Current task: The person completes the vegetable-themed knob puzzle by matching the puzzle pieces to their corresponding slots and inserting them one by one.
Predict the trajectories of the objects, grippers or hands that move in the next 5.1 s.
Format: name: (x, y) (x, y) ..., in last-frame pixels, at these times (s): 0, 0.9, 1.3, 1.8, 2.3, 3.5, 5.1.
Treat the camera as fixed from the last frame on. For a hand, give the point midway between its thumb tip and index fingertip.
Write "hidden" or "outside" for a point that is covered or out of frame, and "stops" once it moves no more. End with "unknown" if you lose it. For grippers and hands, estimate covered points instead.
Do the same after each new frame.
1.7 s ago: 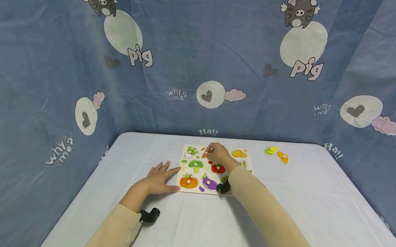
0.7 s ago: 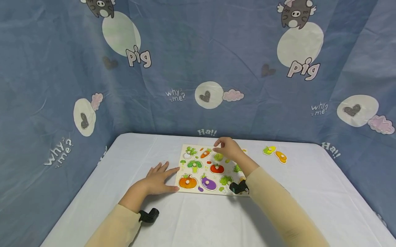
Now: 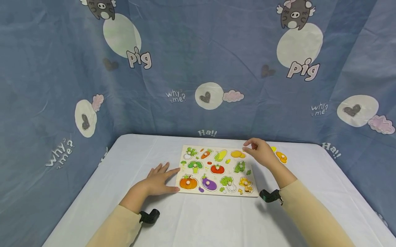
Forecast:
yellow-green corn puzzle piece: (273, 149) (273, 149) (269, 150) (269, 151) (266, 153) (242, 150) (220, 156)
right hand: (237, 147) (262, 146) (264, 148) (263, 151) (261, 151) (238, 148) (214, 155)

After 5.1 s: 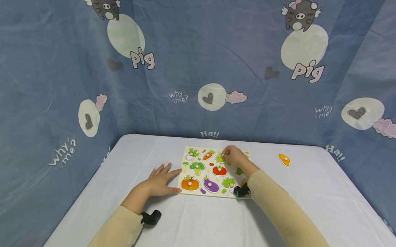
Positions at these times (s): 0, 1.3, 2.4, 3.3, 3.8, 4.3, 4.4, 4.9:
right hand: (216, 156) (225, 151) (263, 153) (281, 155) (280, 157) (277, 160) stops

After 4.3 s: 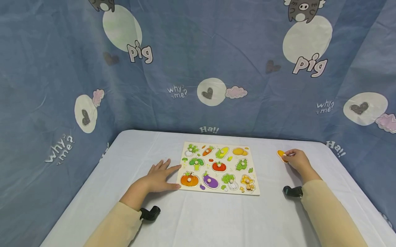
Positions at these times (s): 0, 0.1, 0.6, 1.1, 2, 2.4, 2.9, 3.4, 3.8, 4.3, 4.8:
orange-yellow potato puzzle piece: (283, 156) (283, 156) (283, 157) (275, 157) (252, 152) (242, 152) stops
right hand: (277, 156) (277, 156) (278, 157) (268, 156) (246, 151) (236, 151) (233, 151) (233, 150) (234, 150) (240, 152) (249, 159)

